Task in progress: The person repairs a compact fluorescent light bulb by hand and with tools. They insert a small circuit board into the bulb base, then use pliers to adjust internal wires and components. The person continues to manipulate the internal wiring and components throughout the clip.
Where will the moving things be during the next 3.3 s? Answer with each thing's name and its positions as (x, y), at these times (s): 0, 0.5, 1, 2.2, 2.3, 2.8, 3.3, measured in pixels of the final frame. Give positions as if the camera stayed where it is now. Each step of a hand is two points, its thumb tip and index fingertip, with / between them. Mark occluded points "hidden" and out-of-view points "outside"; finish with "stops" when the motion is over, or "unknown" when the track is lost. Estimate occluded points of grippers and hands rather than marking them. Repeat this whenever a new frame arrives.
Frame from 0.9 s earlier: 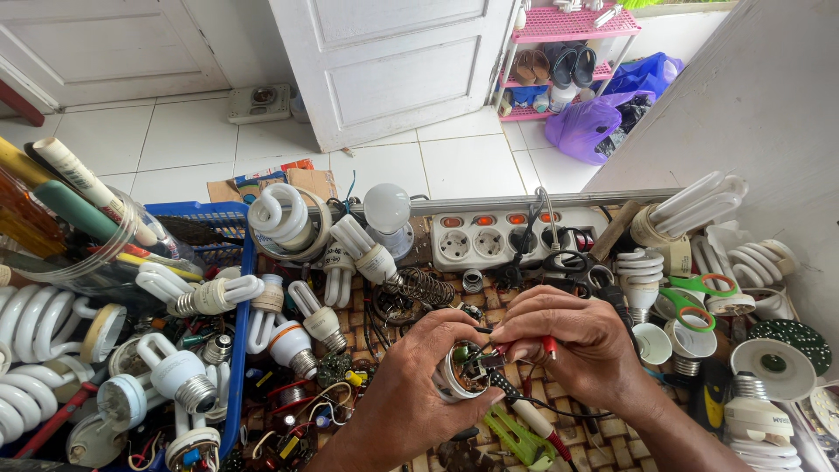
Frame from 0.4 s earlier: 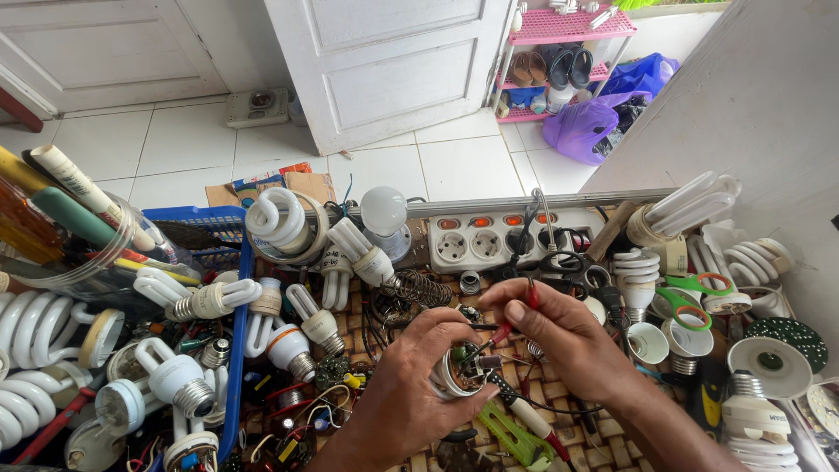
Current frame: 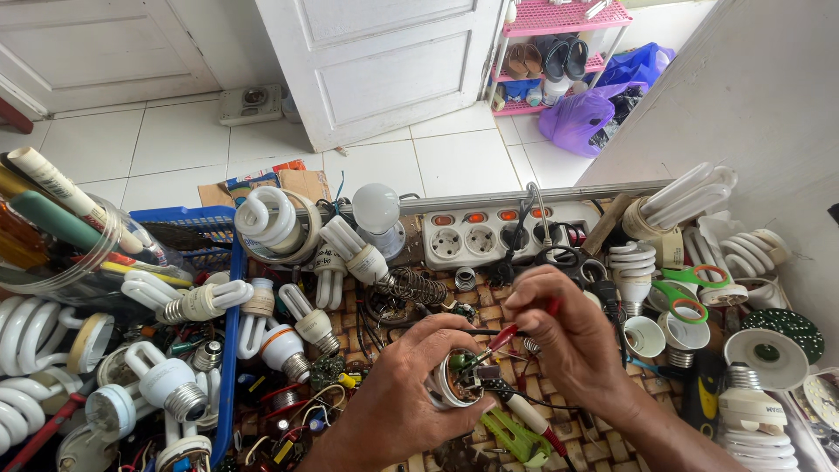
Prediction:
white spiral CFL bulb with exposed circuit board: (455, 380) (448, 360) (451, 374) (452, 367) stops
left hand: (494, 404)/(485, 354) (481, 387)/(469, 325) (482, 402)/(482, 347) (483, 396)/(479, 335) stops
right hand: (524, 313)/(514, 306) (501, 325)/(490, 313) (500, 331)/(469, 312) (501, 325)/(487, 316) stops

